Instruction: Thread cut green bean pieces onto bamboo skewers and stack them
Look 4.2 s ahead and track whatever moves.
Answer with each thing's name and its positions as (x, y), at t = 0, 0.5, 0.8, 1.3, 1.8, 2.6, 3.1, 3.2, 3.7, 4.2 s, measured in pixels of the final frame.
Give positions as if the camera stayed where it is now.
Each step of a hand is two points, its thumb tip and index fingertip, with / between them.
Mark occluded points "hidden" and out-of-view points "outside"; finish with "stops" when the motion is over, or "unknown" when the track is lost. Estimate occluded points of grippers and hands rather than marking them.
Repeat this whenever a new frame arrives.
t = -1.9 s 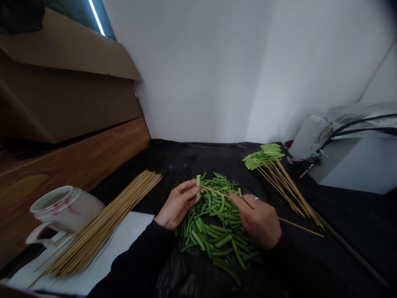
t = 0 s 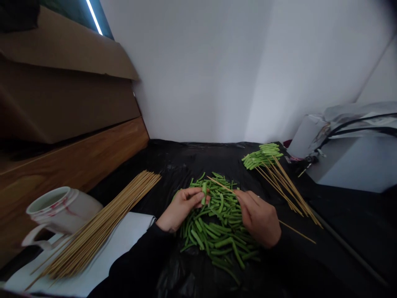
bamboo skewer: (262, 209) (258, 212) (258, 212) (259, 212) (260, 213) (259, 218) (260, 222) (259, 222) (260, 224) (261, 225)
green bean piece: (204, 193) (197, 183) (198, 183) (200, 183) (202, 184) (203, 186) (205, 188) (205, 188) (206, 190) (208, 190)
left hand: (208, 196)/(211, 196) (200, 189)/(201, 185) (200, 189)/(201, 185) (201, 190)/(200, 184) (199, 187)/(202, 182) (204, 192)/(205, 189) (205, 194)/(207, 190) stops
right hand: (241, 201)/(232, 192) (238, 206)/(226, 196) (238, 206)/(226, 195) (238, 206)/(226, 195) (238, 206)/(226, 196) (235, 208)/(225, 203) (234, 209)/(226, 209) (234, 209)/(226, 210) (232, 210)/(226, 211) (232, 210)/(226, 213)

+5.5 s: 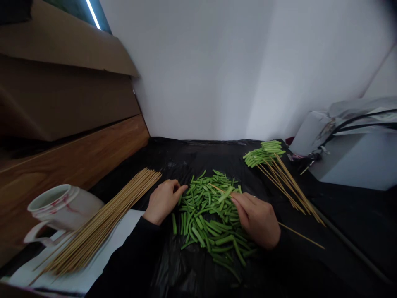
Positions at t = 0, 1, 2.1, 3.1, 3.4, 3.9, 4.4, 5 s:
bamboo skewer: (268, 216) (263, 217) (267, 221) (268, 225) (270, 220) (272, 219) (272, 220) (265, 221)
green bean piece: (225, 195) (224, 197) (222, 200) (220, 202) (227, 195) (228, 194) (227, 194) (223, 201)
green bean piece: hidden (201, 185) (203, 188) (217, 196) (223, 190) (224, 190) (223, 191) (218, 196)
left hand: (186, 186)/(181, 193) (201, 188)/(204, 186) (203, 189)/(206, 185) (216, 202)/(216, 200) (205, 191)/(207, 188) (207, 200)/(197, 205) (197, 200)/(191, 201) (203, 190)/(203, 188)
right hand: (236, 202)/(228, 197) (235, 206)/(226, 202) (234, 207)/(226, 205) (232, 210)/(223, 209) (238, 203)/(229, 199) (238, 201)/(231, 196) (236, 203)/(230, 198) (233, 207)/(226, 204)

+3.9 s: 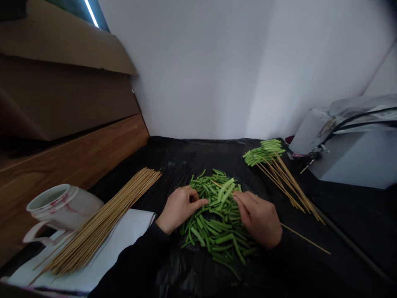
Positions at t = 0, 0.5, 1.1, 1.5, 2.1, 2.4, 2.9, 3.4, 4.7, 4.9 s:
green bean piece: (228, 193) (226, 193) (222, 199) (222, 200) (221, 200) (222, 200) (222, 201) (221, 202) (225, 196) (226, 195)
green bean piece: (224, 189) (222, 190) (218, 195) (218, 196) (217, 196) (217, 196) (217, 197) (217, 198) (221, 192) (222, 191)
left hand: (207, 199)/(197, 204) (197, 199)/(191, 200) (202, 189)/(203, 188) (203, 190)/(205, 188) (203, 191)/(205, 188) (203, 191)/(205, 188) (204, 192)/(203, 189) (205, 194)/(205, 192) (206, 202)/(203, 205) (208, 198)/(207, 197)
right hand: (238, 200)/(231, 195) (236, 201)/(229, 197) (233, 206)/(225, 203) (233, 207)/(225, 202) (233, 208)/(224, 203) (233, 208)/(224, 203) (234, 208)/(225, 206) (234, 209)/(227, 211) (235, 203)/(227, 198) (235, 203)/(227, 197)

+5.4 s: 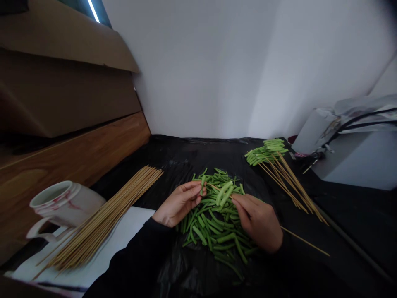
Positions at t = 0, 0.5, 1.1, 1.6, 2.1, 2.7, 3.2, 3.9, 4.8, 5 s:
bamboo skewer: (270, 219) (267, 220) (266, 222) (266, 222) (267, 223) (269, 225) (267, 227) (267, 223) (272, 217) (272, 217)
green bean piece: (227, 195) (224, 198) (224, 200) (225, 200) (223, 200) (224, 201) (223, 203) (223, 200) (233, 190) (232, 190)
green bean piece: (223, 191) (220, 195) (220, 197) (220, 197) (219, 196) (219, 198) (219, 200) (220, 197) (229, 187) (229, 187)
green bean piece: (203, 185) (205, 186) (206, 188) (207, 188) (209, 188) (211, 190) (212, 193) (217, 192) (226, 185) (226, 184)
left hand: (203, 188)/(205, 184) (205, 188)/(207, 185) (207, 190)/(210, 191) (209, 192)/(210, 192) (209, 191)/(210, 190) (211, 193)/(210, 192) (212, 195)/(211, 194) (219, 200)/(218, 199) (216, 215)/(220, 215) (214, 216)/(219, 216)
right hand: (236, 203)/(229, 198) (235, 205)/(227, 201) (234, 207)/(227, 206) (235, 207)/(227, 210) (233, 206)/(228, 210) (234, 208)/(228, 212) (234, 208)/(227, 213) (233, 206)/(227, 210) (242, 198)/(235, 195) (241, 198)/(234, 196)

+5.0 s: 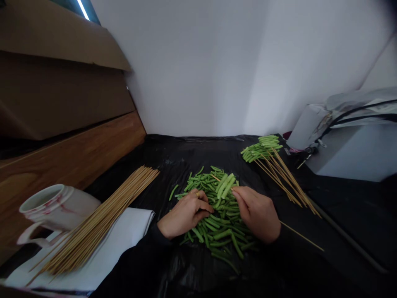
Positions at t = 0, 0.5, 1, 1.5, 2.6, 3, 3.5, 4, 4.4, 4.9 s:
bamboo skewer: (267, 212) (269, 211) (268, 211) (271, 211) (265, 217) (269, 218) (267, 218) (265, 220) (264, 220) (292, 212)
green bean piece: (229, 187) (230, 186) (231, 185) (234, 183) (223, 194) (223, 196) (222, 198) (222, 199) (220, 200) (246, 175)
green bean piece: (225, 185) (227, 183) (227, 182) (230, 180) (220, 192) (219, 194) (219, 194) (218, 197) (217, 198) (243, 173)
green bean piece: (222, 182) (224, 181) (224, 180) (227, 178) (216, 191) (216, 192) (216, 193) (215, 195) (213, 195) (239, 171)
green bean piece: hidden hidden hidden (211, 187) (203, 182) (204, 183) (206, 184) (208, 186) (210, 190) (236, 169)
left hand: (211, 213)/(217, 214) (226, 238)/(222, 229) (233, 246)/(240, 245) (212, 195)/(212, 192) (204, 185)/(207, 184) (204, 187)/(207, 186) (206, 189)/(208, 191) (208, 192)/(209, 193) (210, 195)/(211, 197) (210, 192)/(212, 187)
right hand: (237, 195)/(230, 193) (238, 192)/(232, 191) (239, 192)/(232, 190) (242, 191)/(235, 187) (232, 201)/(227, 205) (233, 203)/(226, 202) (234, 204)/(228, 209) (233, 205)/(227, 210) (232, 206)/(224, 208) (250, 185)/(247, 186)

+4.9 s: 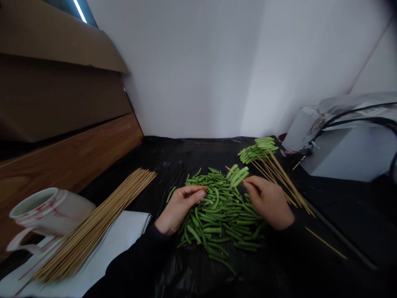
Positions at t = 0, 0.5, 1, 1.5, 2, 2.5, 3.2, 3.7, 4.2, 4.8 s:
bamboo skewer: (286, 213) (309, 217) (253, 197) (241, 201) (257, 203) (262, 203) (258, 210) (259, 213) stops
green bean piece: (241, 177) (246, 195) (227, 182) (215, 181) (223, 178) (226, 181) (219, 193) (217, 195) stops
green bean piece: (238, 175) (243, 193) (224, 180) (212, 178) (220, 174) (223, 178) (216, 189) (214, 192) stops
green bean piece: (235, 173) (240, 192) (221, 177) (209, 175) (216, 172) (219, 176) (212, 189) (209, 191) stops
green bean piece: (232, 171) (237, 190) (216, 176) (206, 173) (213, 170) (214, 175) (208, 186) (206, 189) stops
green bean piece: hidden hidden hidden hidden (205, 264) (211, 263) (194, 182) (195, 184) stops
left hand: (206, 194)/(208, 189) (205, 193)/(208, 191) (211, 200)/(211, 196) (211, 196)/(211, 193) (218, 235)/(219, 230) (218, 274)/(220, 265) (193, 184)/(196, 180) (194, 186)/(197, 182) (195, 186)/(198, 182) (197, 188)/(201, 185)
right hand: (246, 187)/(242, 188) (257, 197)/(257, 199) (228, 194)/(231, 194) (215, 191)/(216, 191) (226, 183)/(224, 185) (231, 186)/(228, 186) (229, 200)/(220, 195) (228, 203)/(218, 195) stops

